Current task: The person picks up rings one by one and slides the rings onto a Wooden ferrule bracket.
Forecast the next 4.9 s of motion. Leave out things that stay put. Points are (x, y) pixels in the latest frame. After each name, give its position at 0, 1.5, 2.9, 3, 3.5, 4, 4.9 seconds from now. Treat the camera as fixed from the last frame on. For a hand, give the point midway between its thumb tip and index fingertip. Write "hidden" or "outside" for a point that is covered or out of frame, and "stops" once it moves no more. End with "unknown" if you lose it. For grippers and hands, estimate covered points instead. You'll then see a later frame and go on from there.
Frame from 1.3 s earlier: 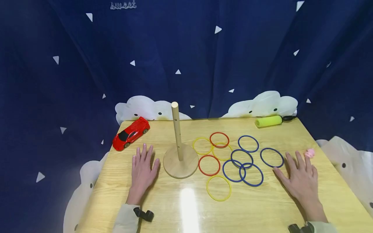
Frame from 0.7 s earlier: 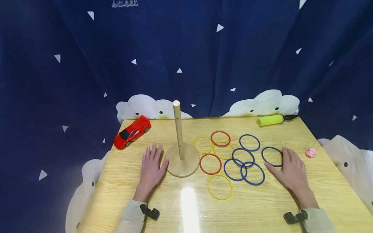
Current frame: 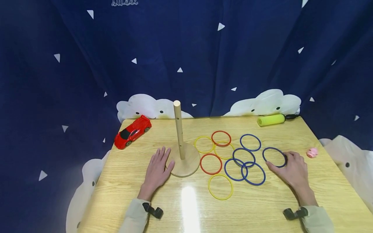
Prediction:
blue plastic ring: (274, 157) (245, 135) (183, 108) (183, 112) (182, 135) (181, 148) (185, 159)
right hand: (277, 159) (249, 136) (188, 109) (187, 113) (185, 135) (184, 148) (186, 158)

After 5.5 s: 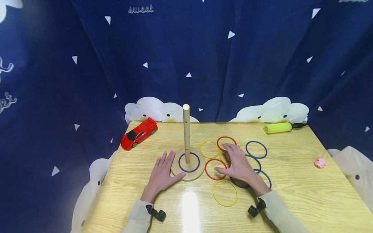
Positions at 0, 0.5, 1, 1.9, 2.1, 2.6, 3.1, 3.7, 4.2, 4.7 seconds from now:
blue plastic ring: (250, 164) (250, 164) (250, 164) (250, 164) (250, 164) (249, 164) (248, 166) (248, 159) (241, 147) (232, 136)
right hand: (220, 156) (241, 160) (254, 163) (252, 165) (252, 165) (252, 166) (249, 167) (250, 160) (243, 148) (235, 137)

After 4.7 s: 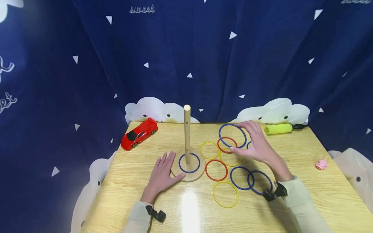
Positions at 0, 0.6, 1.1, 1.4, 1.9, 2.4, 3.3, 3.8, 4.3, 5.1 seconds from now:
blue plastic ring: (233, 137) (224, 120) (216, 107) (205, 106) (192, 119) (190, 149) (188, 157) stops
right hand: (235, 138) (226, 122) (218, 109) (207, 108) (195, 120) (193, 149) (190, 158) (192, 156) (204, 150) (244, 145)

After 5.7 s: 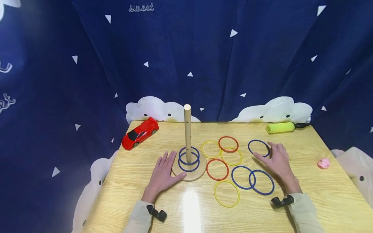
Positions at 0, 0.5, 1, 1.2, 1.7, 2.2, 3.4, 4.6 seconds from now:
blue plastic ring: (259, 148) (258, 148) (258, 149) (258, 149) (259, 150) (256, 150) (243, 137) (219, 110)
right hand: (263, 148) (263, 148) (261, 149) (261, 150) (262, 150) (260, 151) (246, 138) (223, 113)

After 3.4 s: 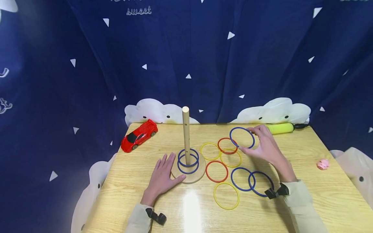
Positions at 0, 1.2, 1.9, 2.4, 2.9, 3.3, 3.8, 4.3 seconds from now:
blue plastic ring: (242, 138) (217, 112) (194, 118) (194, 139) (194, 160) (191, 156) stops
right hand: (245, 139) (221, 114) (198, 119) (197, 140) (197, 160) (200, 166) (210, 161) (225, 149)

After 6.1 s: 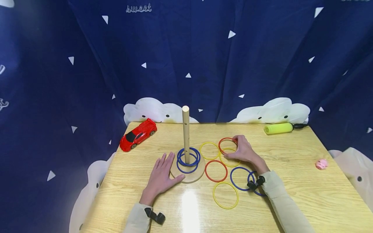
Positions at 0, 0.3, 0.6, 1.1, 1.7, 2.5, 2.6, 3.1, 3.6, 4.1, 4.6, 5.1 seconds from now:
red plastic ring: (228, 146) (229, 144) (229, 141) (224, 132) (219, 116) (200, 107) (198, 108) (193, 126) (194, 146) (194, 163) (193, 167) (193, 167)
right hand: (230, 147) (230, 146) (230, 143) (226, 135) (220, 119) (202, 110) (200, 112) (195, 128) (195, 148) (196, 164) (198, 168) (217, 168)

